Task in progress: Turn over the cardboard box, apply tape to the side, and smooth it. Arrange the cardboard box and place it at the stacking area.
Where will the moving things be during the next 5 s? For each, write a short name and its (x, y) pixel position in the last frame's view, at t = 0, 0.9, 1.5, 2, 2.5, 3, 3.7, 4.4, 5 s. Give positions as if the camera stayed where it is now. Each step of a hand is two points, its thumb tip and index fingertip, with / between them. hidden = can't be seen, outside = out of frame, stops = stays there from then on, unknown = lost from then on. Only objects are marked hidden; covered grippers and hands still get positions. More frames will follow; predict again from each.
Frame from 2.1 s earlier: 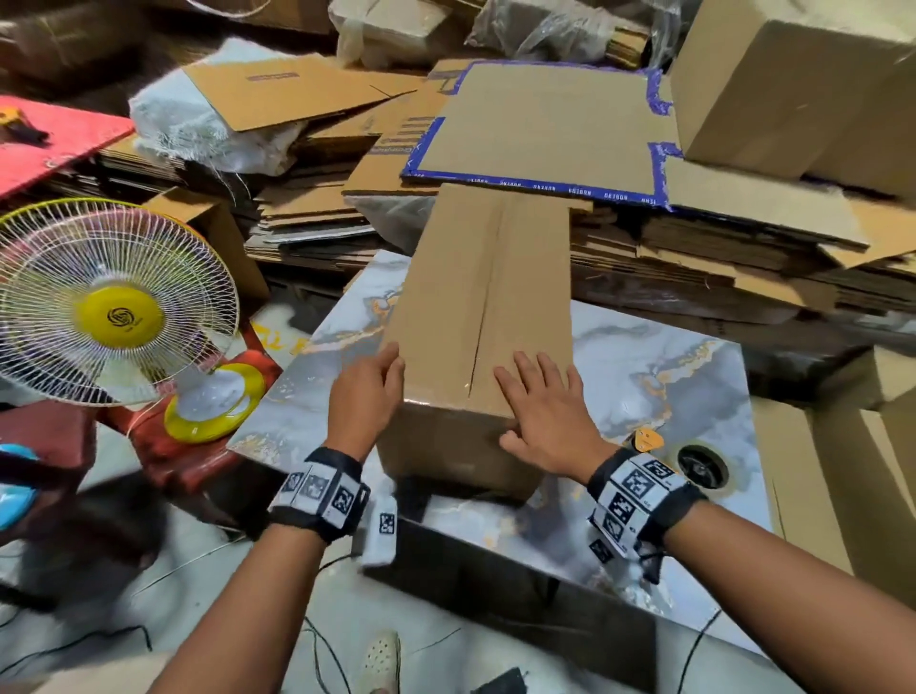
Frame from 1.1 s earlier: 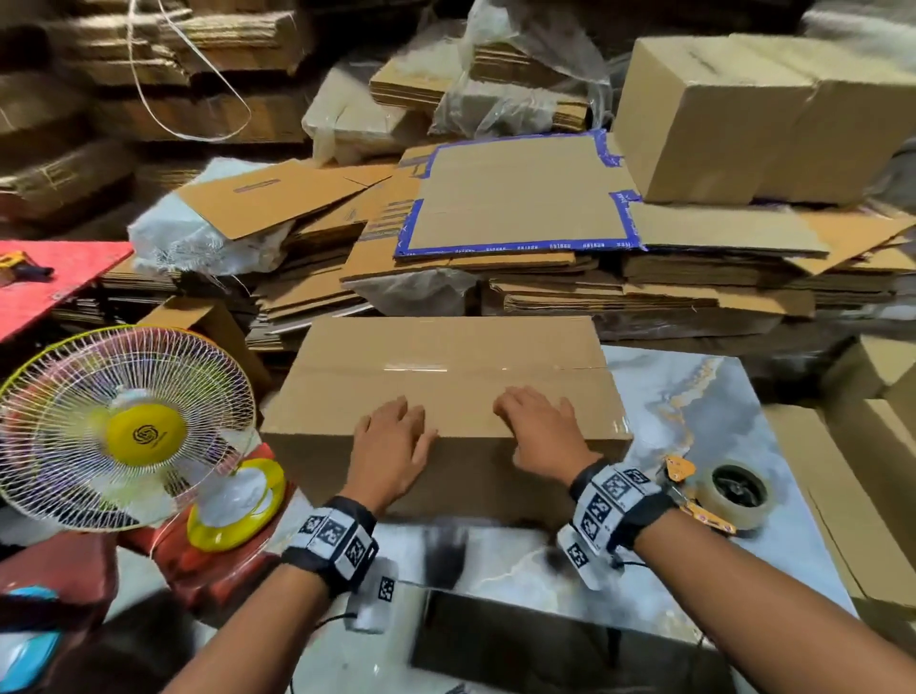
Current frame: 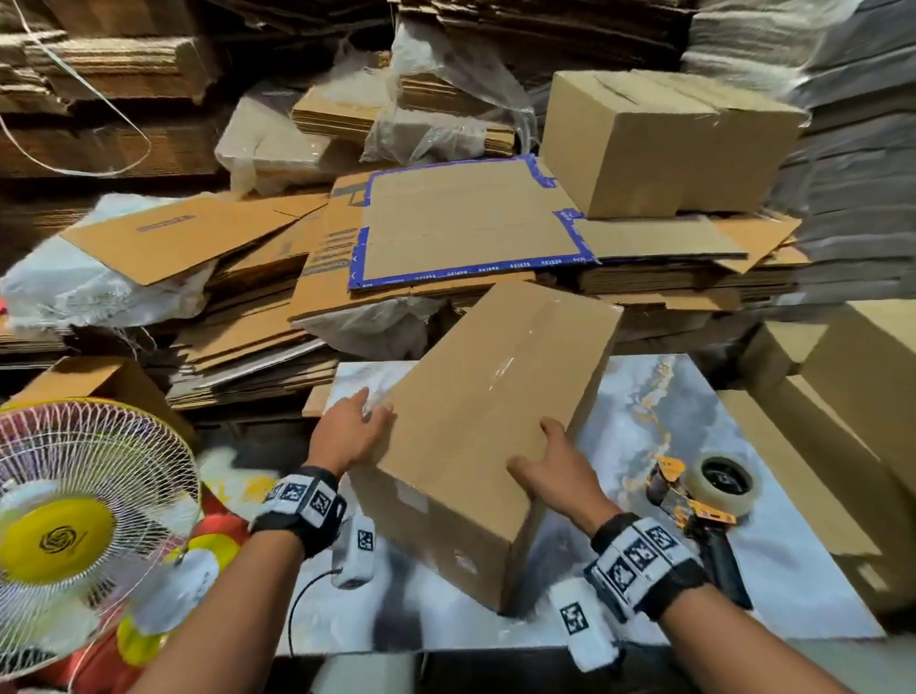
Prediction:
long brown cardboard box: (479, 429) (506, 411) (512, 398) (519, 393) (523, 404) (503, 430) stops
orange tape dispenser with clear tape roll: (704, 508) (704, 508) (724, 503) (736, 506) (745, 456) (681, 441) (552, 460) (514, 452) (496, 473)
left hand: (389, 403)/(365, 389) (558, 441)/(522, 404) (636, 462)/(593, 420) (626, 470)/(594, 430) (615, 427)/(614, 430) (561, 427)/(578, 433) (470, 462)/(481, 461) (465, 484)/(464, 460) (454, 498)/(447, 473)
right hand: (510, 456)/(541, 416) (625, 437)/(631, 427) (696, 548)/(714, 555) (675, 547)/(679, 541) (694, 507)/(707, 518) (660, 503)/(670, 509) (578, 511)/(604, 527) (552, 500)/(575, 512) (541, 513)/(577, 524)

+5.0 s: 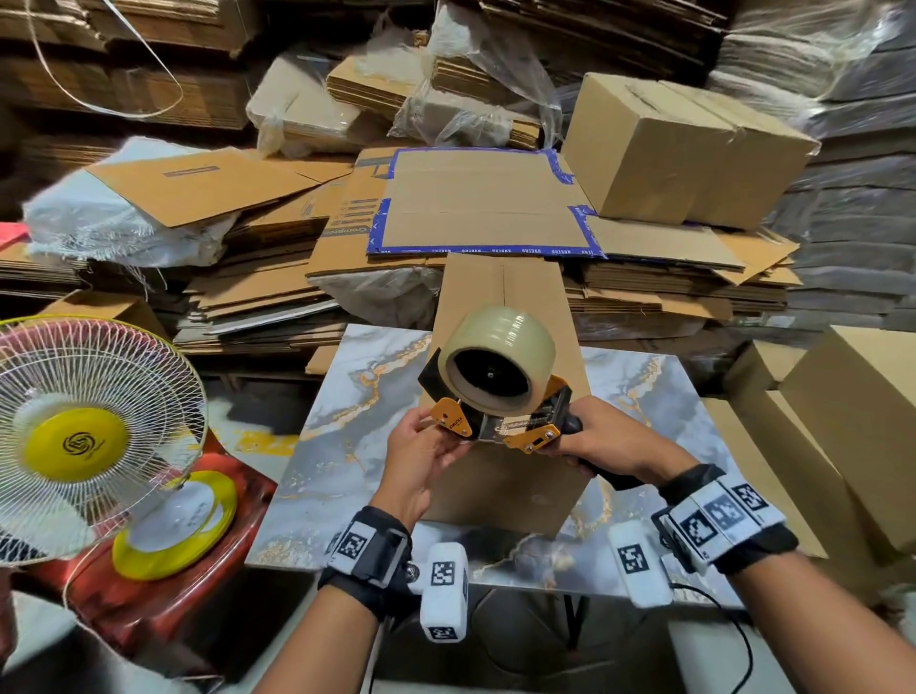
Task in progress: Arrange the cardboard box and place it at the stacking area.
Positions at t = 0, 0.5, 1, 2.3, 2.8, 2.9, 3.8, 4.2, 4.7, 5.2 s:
long brown cardboard box: (504, 393) (504, 393) (504, 393) (504, 393) (504, 393) (504, 393) (536, 382) (532, 384) (544, 387) (544, 380)
orange tape dispenser with clear tape roll: (501, 393) (484, 395) (472, 395) (478, 402) (478, 402) (477, 402) (478, 400) (569, 407) (581, 408) (584, 408)
left hand: (453, 433)/(449, 412) (429, 444)/(448, 439) (425, 451)/(440, 444) (409, 441)/(411, 451) (396, 430)/(399, 413) (412, 437)/(411, 417) (426, 447)/(452, 459) (427, 424)/(446, 437) (486, 454)/(467, 410) (505, 454)/(517, 430)
right hand: (531, 446)/(560, 458) (516, 443)/(547, 453) (512, 441)/(538, 450) (515, 438)/(534, 440) (529, 441)/(544, 440) (530, 441)/(544, 440) (529, 437)/(539, 441) (619, 441)/(643, 435) (623, 445)/(648, 441) (625, 447)/(649, 444)

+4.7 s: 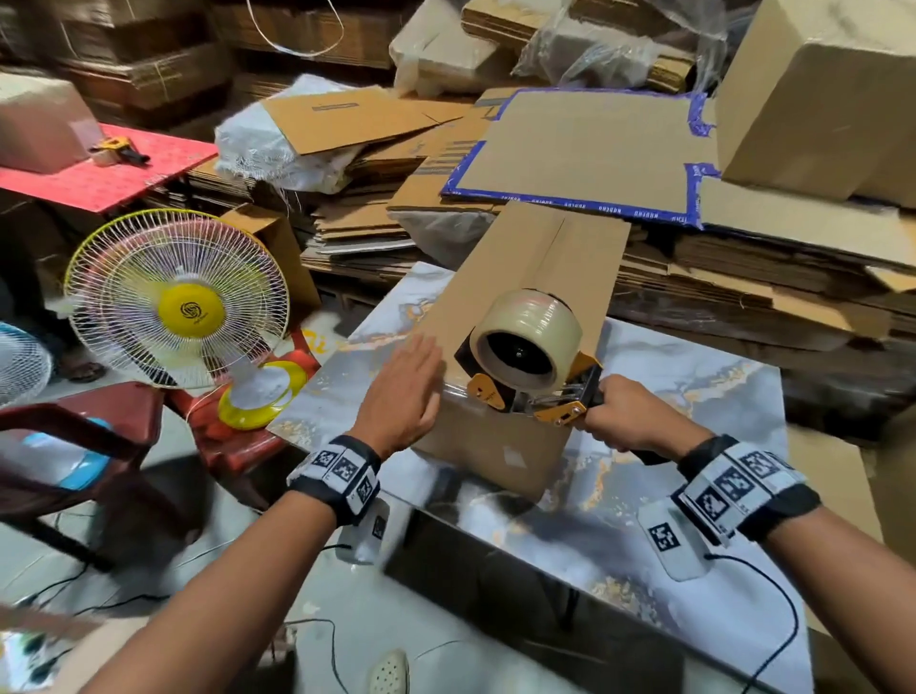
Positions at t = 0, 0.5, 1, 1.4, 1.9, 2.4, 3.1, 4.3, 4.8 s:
long brown cardboard box: (515, 343) (514, 335) (514, 337) (517, 336) (519, 335) (524, 331) (531, 326) (560, 328) (550, 328)
orange tape dispenser with clear tape roll: (532, 369) (534, 370) (582, 383) (585, 383) (610, 394) (624, 400) (630, 426) (664, 487) (668, 488)
left hand: (433, 390)/(435, 348) (459, 398)/(469, 377) (446, 411)/(459, 373) (503, 437)/(513, 409) (510, 431)/(528, 372) (536, 436)/(548, 375) (546, 432)/(547, 371) (550, 448)/(543, 377) (553, 353)/(547, 320)
right hand: (571, 421)/(592, 423) (573, 424)/(592, 426) (635, 442)/(655, 446) (636, 444)/(652, 449) (664, 451)/(684, 462) (678, 459)/(699, 470) (682, 493)/(694, 499) (640, 507)/(644, 532) (648, 415)/(636, 409)

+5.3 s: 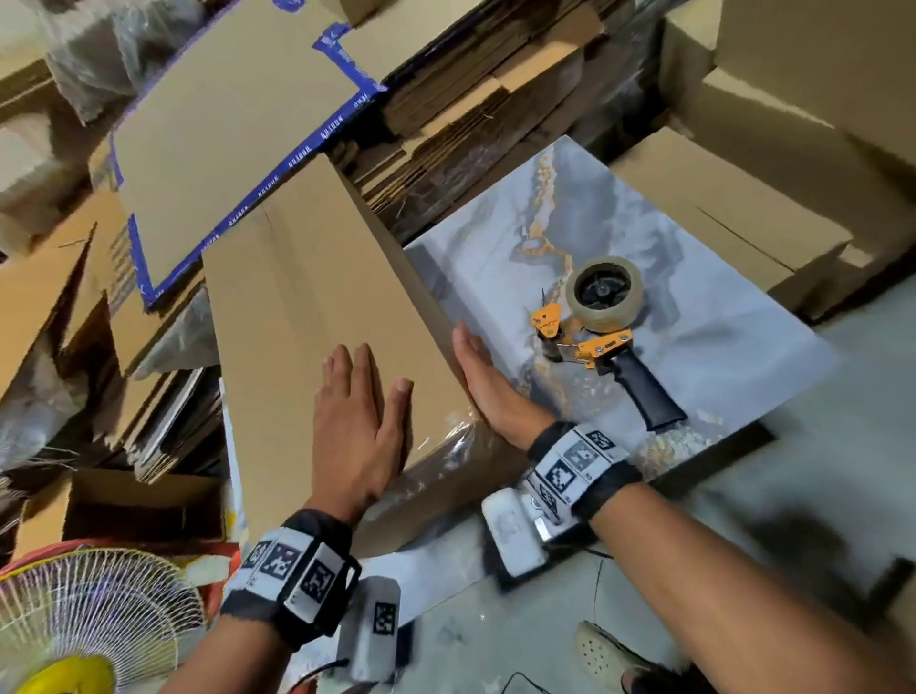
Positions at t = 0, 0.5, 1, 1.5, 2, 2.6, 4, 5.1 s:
long brown cardboard box: (351, 351) (342, 363) (342, 370) (340, 372) (338, 379) (321, 375) (317, 411) (325, 402)
left hand: (400, 381)/(361, 345) (397, 378)/(362, 345) (398, 377)/(364, 347) (398, 378)/(364, 345) (398, 377)/(364, 343) (360, 382)/(344, 349) (331, 426)/(277, 388) (302, 441)/(252, 411)
right hand: (451, 326)/(459, 319) (449, 331)/(454, 309) (453, 334)/(455, 312) (492, 307)/(467, 294) (441, 278)/(436, 274) (395, 422)/(446, 369) (367, 439)/(384, 359) (461, 389)/(467, 329)

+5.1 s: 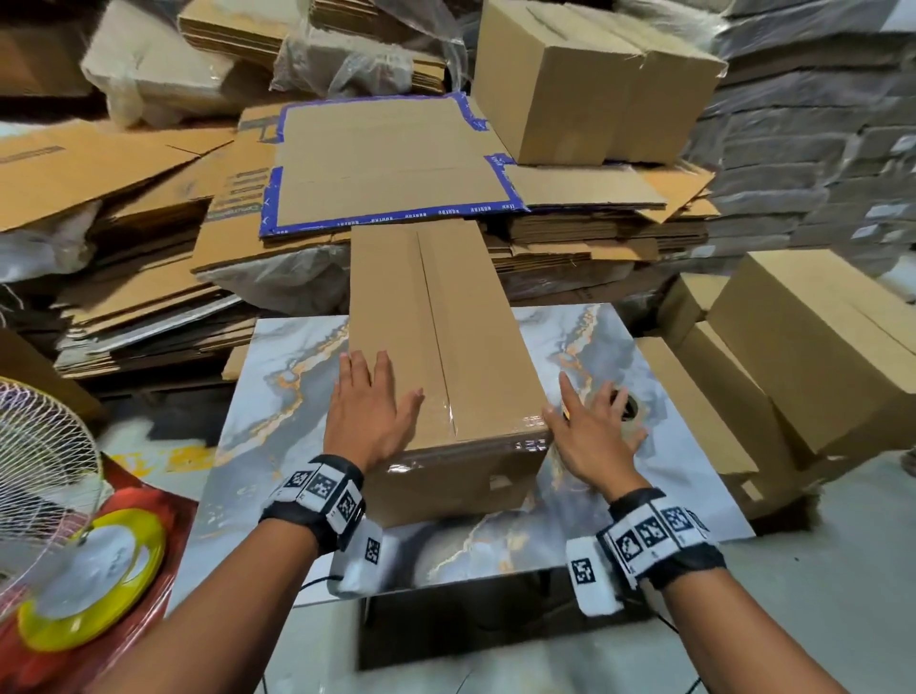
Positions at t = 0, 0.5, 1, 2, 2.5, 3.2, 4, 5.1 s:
long brown cardboard box: (441, 369) (442, 360) (448, 359) (456, 378) (458, 380) (456, 377) stops
left hand: (416, 385)/(378, 348) (437, 380)/(395, 342) (430, 391)/(393, 348) (361, 474)/(362, 451) (383, 471)/(371, 473) (383, 467)/(366, 468) (378, 478)/(371, 463) (405, 457)/(376, 401)
right hand: (547, 407)/(561, 373) (479, 390)/(467, 332) (480, 376)/(480, 352) (472, 380)/(471, 365) (468, 382)/(470, 363) (462, 382)/(470, 364) (462, 382)/(468, 362) (459, 389)/(468, 363)

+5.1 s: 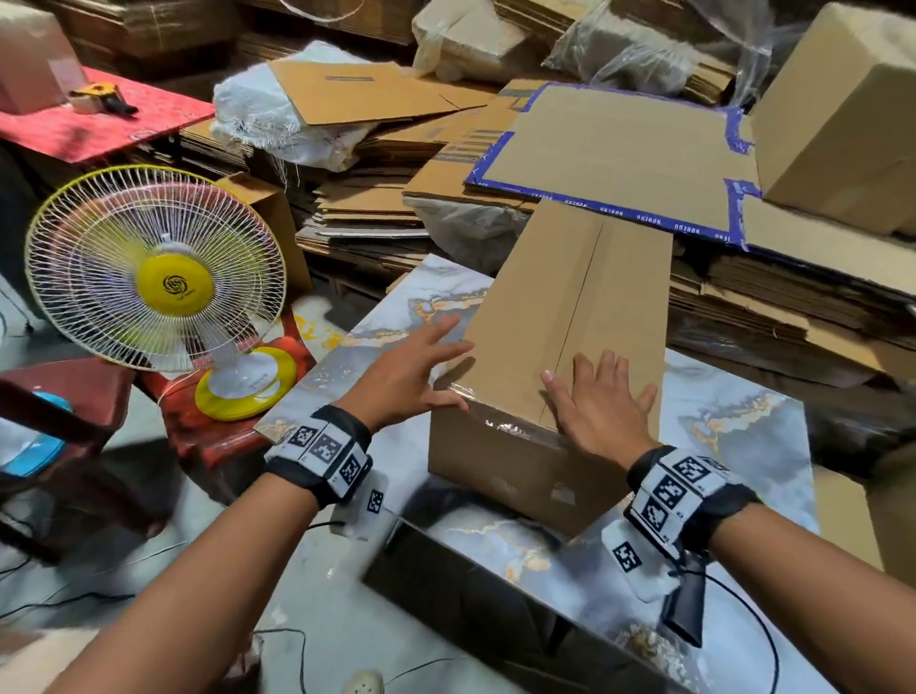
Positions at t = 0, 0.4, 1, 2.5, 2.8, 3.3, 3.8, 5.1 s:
long brown cardboard box: (558, 358) (564, 347) (561, 337) (539, 335) (537, 337) (531, 337) stops
left hand: (468, 403)/(471, 343) (503, 411)/(512, 378) (551, 409)/(551, 373) (518, 400)/(530, 361) (519, 401)/(531, 361) (521, 413)/(528, 363) (522, 425)/(519, 368) (492, 409)/(510, 369)
right hand: (550, 373)/(578, 359) (611, 397)/(596, 395) (628, 478)/(620, 408) (573, 447)/(584, 406) (561, 456)/(585, 403) (567, 443)/(584, 407) (559, 460)/(588, 406) (521, 416)/(550, 390)

